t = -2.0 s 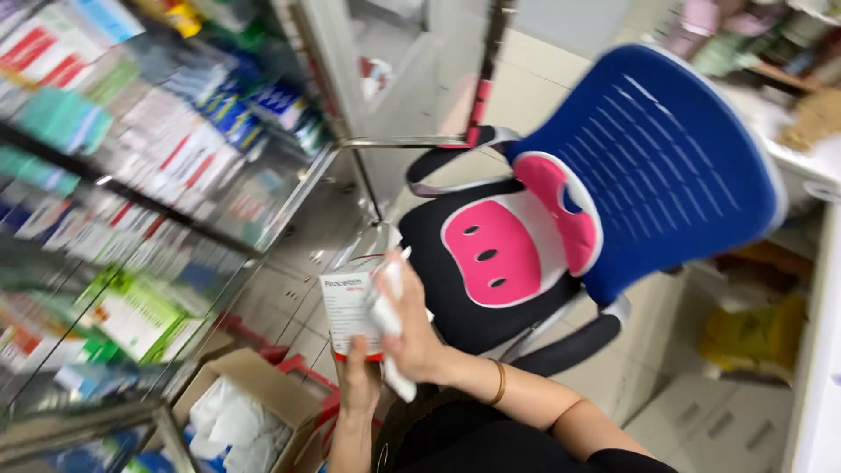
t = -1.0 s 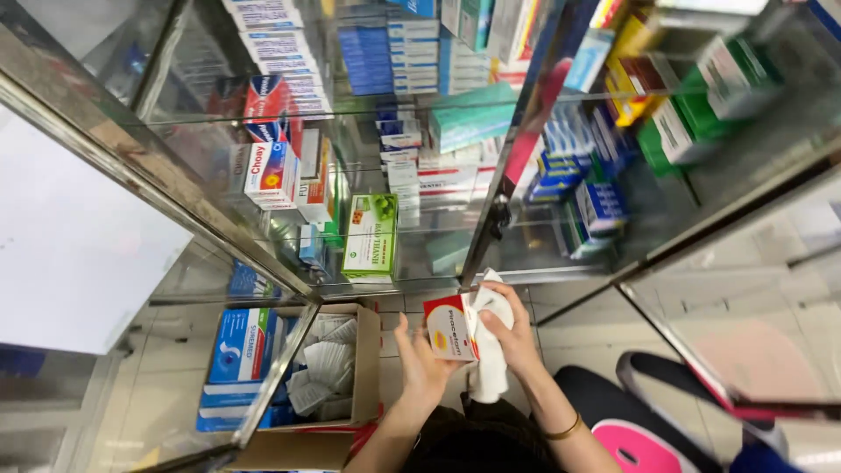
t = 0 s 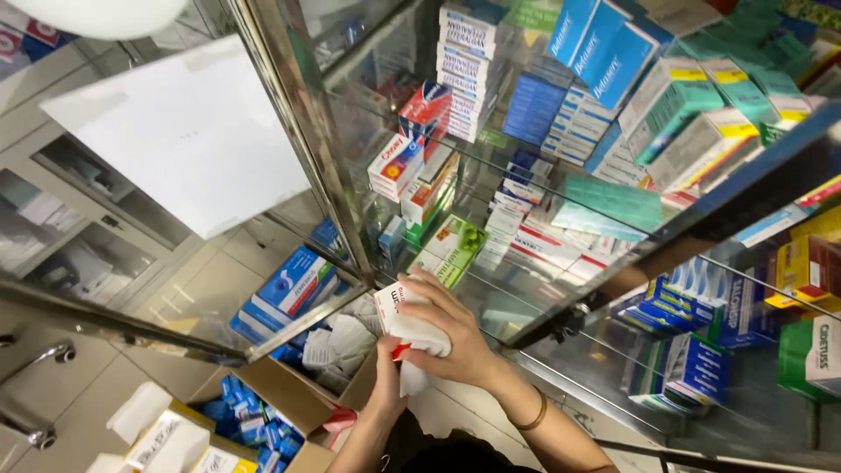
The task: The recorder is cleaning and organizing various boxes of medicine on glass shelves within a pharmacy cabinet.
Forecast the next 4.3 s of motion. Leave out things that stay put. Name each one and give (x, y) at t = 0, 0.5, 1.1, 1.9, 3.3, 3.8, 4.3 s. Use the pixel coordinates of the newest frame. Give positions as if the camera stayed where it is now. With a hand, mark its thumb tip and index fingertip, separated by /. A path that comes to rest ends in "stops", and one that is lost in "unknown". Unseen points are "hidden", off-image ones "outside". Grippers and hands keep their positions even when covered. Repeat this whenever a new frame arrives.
white cleaning cloth: (420, 344) (430, 3) outside (512, 95) (553, 132) (561, 131) (547, 123)
white and red Piracetam box: (397, 319) (420, 272) (395, 286) outside hidden outside outside
green and white Ginkgo Biloba box: hidden outside outside outside outside outside (536, 8)
left hand: (395, 334)/(414, 312) (393, 274)/(411, 261) (370, 278)/(382, 246) (479, 48)/outside outside outside unknown
right hand: (405, 349)/(402, 302) outside outside (425, 109)/(420, 79) (521, 183)/(529, 109) (526, 180)/(531, 111) (506, 154)/(514, 106)

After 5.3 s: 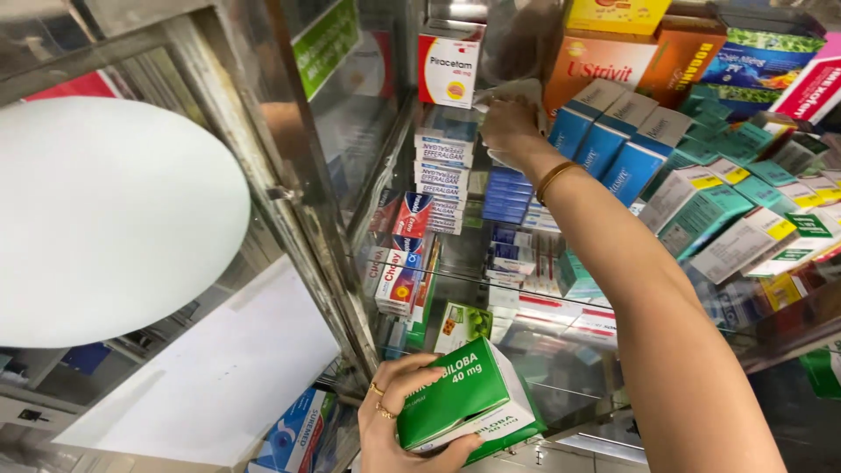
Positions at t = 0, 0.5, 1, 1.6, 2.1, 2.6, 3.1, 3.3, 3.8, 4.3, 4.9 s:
white cleaning cloth: (513, 105) (446, 146) (406, 209) (432, 351) (490, 365) (492, 373) (474, 339) (482, 372) (503, 355) (486, 317) (478, 386)
green and white Ginkgo Biloba box: (467, 401) (466, 374) (463, 351) (471, 339) (467, 400) (497, 428) (465, 373) (449, 354) (457, 334) (467, 334) (465, 349)
left hand: (480, 432)/(441, 372) (418, 341)/(435, 335) (414, 349)/(432, 340) (411, 374)/(404, 349) (441, 380)/(432, 342) (445, 365)/(451, 336) (401, 344)/(427, 323) (398, 346)/(432, 327) (437, 348)/(414, 331) (481, 368)/(442, 338) (468, 391)/(431, 371)
right hand: (497, 134)/(491, 119) (441, 174)/(443, 169) (382, 232)/(371, 206) (417, 376)/(400, 338) (476, 368)/(462, 349) (503, 363)/(474, 370) (504, 376)/(471, 340) (501, 387)/(474, 347) (516, 342)/(505, 329) (493, 329)/(484, 296) (493, 340)/(460, 337)

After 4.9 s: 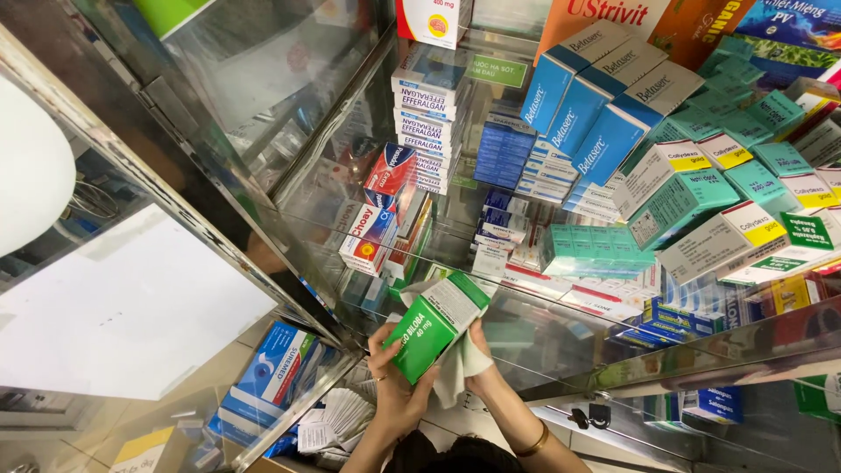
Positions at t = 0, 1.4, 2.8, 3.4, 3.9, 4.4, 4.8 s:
white cleaning cloth: (456, 361) (454, 353) (472, 347) (470, 347) (467, 348) stops
green and white Ginkgo Biloba box: (436, 326) (516, 36) (507, 19) (514, 26) stops
blue and white Betaserc box: (561, 79) (561, 79) (561, 79) (561, 79) (561, 79) (565, 73) (466, 177)
left hand: (434, 368)/(395, 343) (486, 41)/(497, 10) (489, 19)/(487, 2) unknown
right hand: (480, 318)/(448, 309) (478, 337)/(458, 340) (494, 332)/(474, 337) (492, 333)/(472, 337) (488, 333)/(471, 337) (486, 333)/(469, 336) (487, 324)/(465, 326)

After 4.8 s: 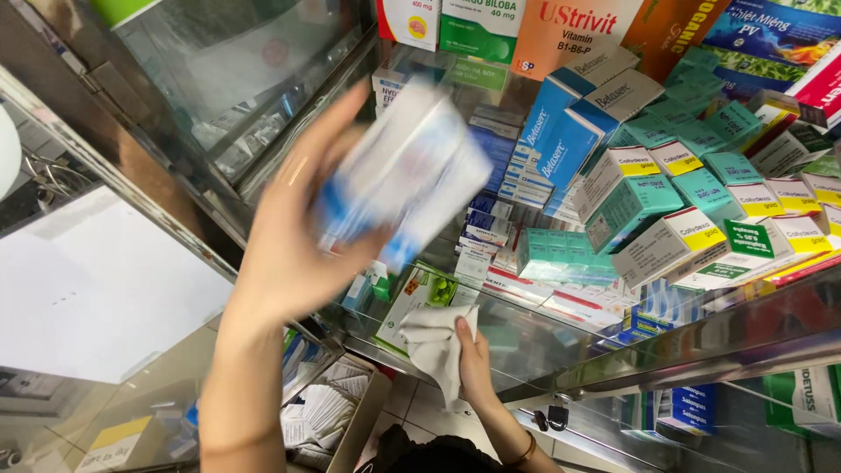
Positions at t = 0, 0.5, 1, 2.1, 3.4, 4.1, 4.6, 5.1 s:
white cleaning cloth: (436, 344) (404, 331) (411, 314) (441, 336) (455, 332) (446, 327) (442, 329) (439, 329)
blue and white Betaserc box: (401, 177) (377, 313) (385, 311) (414, 335) (414, 324) (332, 119) (343, 74) (350, 44)
left hand: (384, 234)/(359, 112) (394, 343)/(371, 304) (391, 334)/(379, 299) (390, 324)/(407, 314) (434, 344)/(375, 289) (338, 154)/(294, 97) unknown
right hand: (463, 321)/(442, 323) (424, 368)/(410, 329) (403, 358)/(396, 322) (448, 332)/(465, 297) (453, 328)/(436, 323) (469, 315)/(459, 312) (464, 321)/(454, 312) (458, 320)/(448, 310)

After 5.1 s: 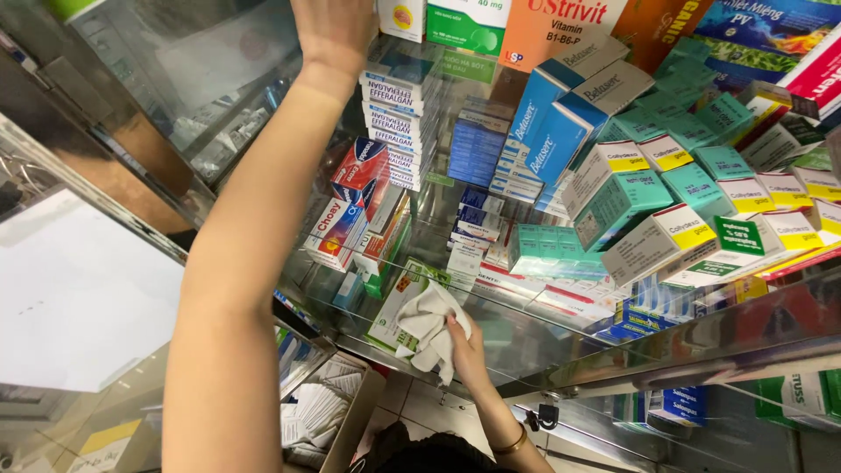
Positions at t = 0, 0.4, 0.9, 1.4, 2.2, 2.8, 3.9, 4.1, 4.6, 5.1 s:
white cleaning cloth: (431, 328) (430, 326) (431, 326) (440, 305) (410, 318) (420, 325) (409, 345) (426, 321) (383, 348) (439, 334)
blue and white Betaserc box: (329, 50) (335, 32) stops
blue and white Betaserc box: (555, 92) (555, 92) (525, 100) (320, 359) (385, 348) (382, 332) (389, 318) (410, 364) (364, 314) (397, 330)
left hand: (382, 11)/outside (528, 117)/(605, 35) (504, 100)/(525, 51) (286, 361)/(274, 339) (383, 346)/(375, 323) (409, 345)/(364, 301) (397, 333)/(383, 290) (408, 352)/(408, 317) (365, 325)/(397, 313) (385, 330)/(381, 309)
right hand: (450, 319)/(440, 309) (450, 319)/(440, 308) (451, 317)/(441, 307) (464, 315)/(451, 300) (398, 353)/(405, 273) (426, 331)/(421, 307) (411, 347)/(416, 299) (440, 332)/(416, 304) (383, 375)/(386, 318) (440, 331)/(429, 319)

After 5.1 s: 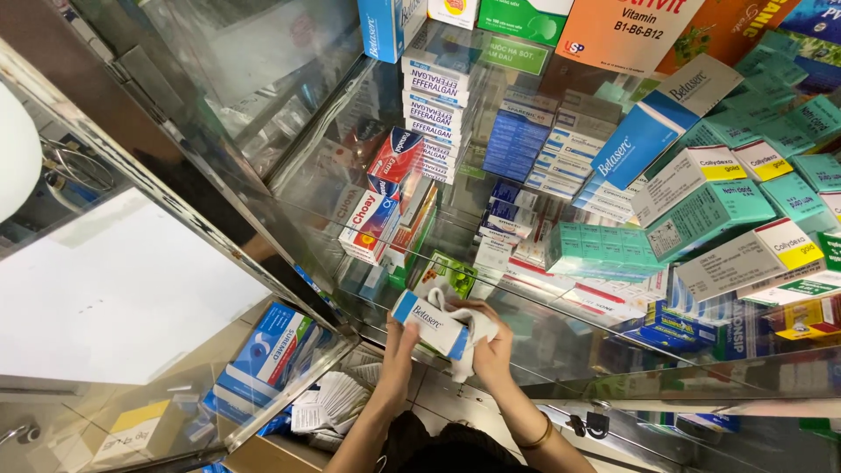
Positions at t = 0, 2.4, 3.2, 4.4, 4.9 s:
white cleaning cloth: (465, 328) (466, 326) (473, 318) (462, 329) (492, 282)
blue and white Betaserc box: (431, 325) outside stops
blue and white Betaserc box: (660, 124) (660, 124) (478, 147) (443, 300) (470, 322)
right hand: (467, 325)/(455, 312) (491, 298)/(470, 296) (499, 297)/(476, 293) (452, 341)/(467, 295) (486, 294)/(484, 248)

